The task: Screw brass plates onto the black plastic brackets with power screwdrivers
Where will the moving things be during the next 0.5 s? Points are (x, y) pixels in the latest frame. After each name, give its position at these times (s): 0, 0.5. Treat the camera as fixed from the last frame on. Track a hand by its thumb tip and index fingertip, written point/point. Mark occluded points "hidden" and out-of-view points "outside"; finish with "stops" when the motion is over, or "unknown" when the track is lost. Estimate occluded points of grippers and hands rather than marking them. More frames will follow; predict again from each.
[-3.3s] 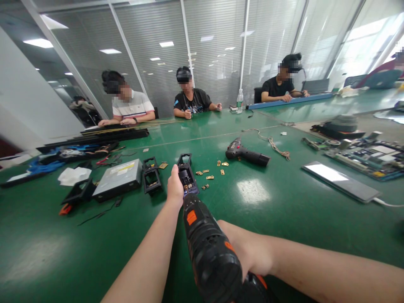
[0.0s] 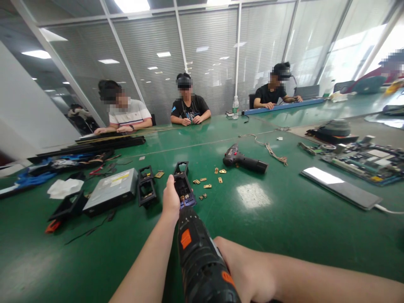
right hand: outside/(188, 299) outside/(179, 294)

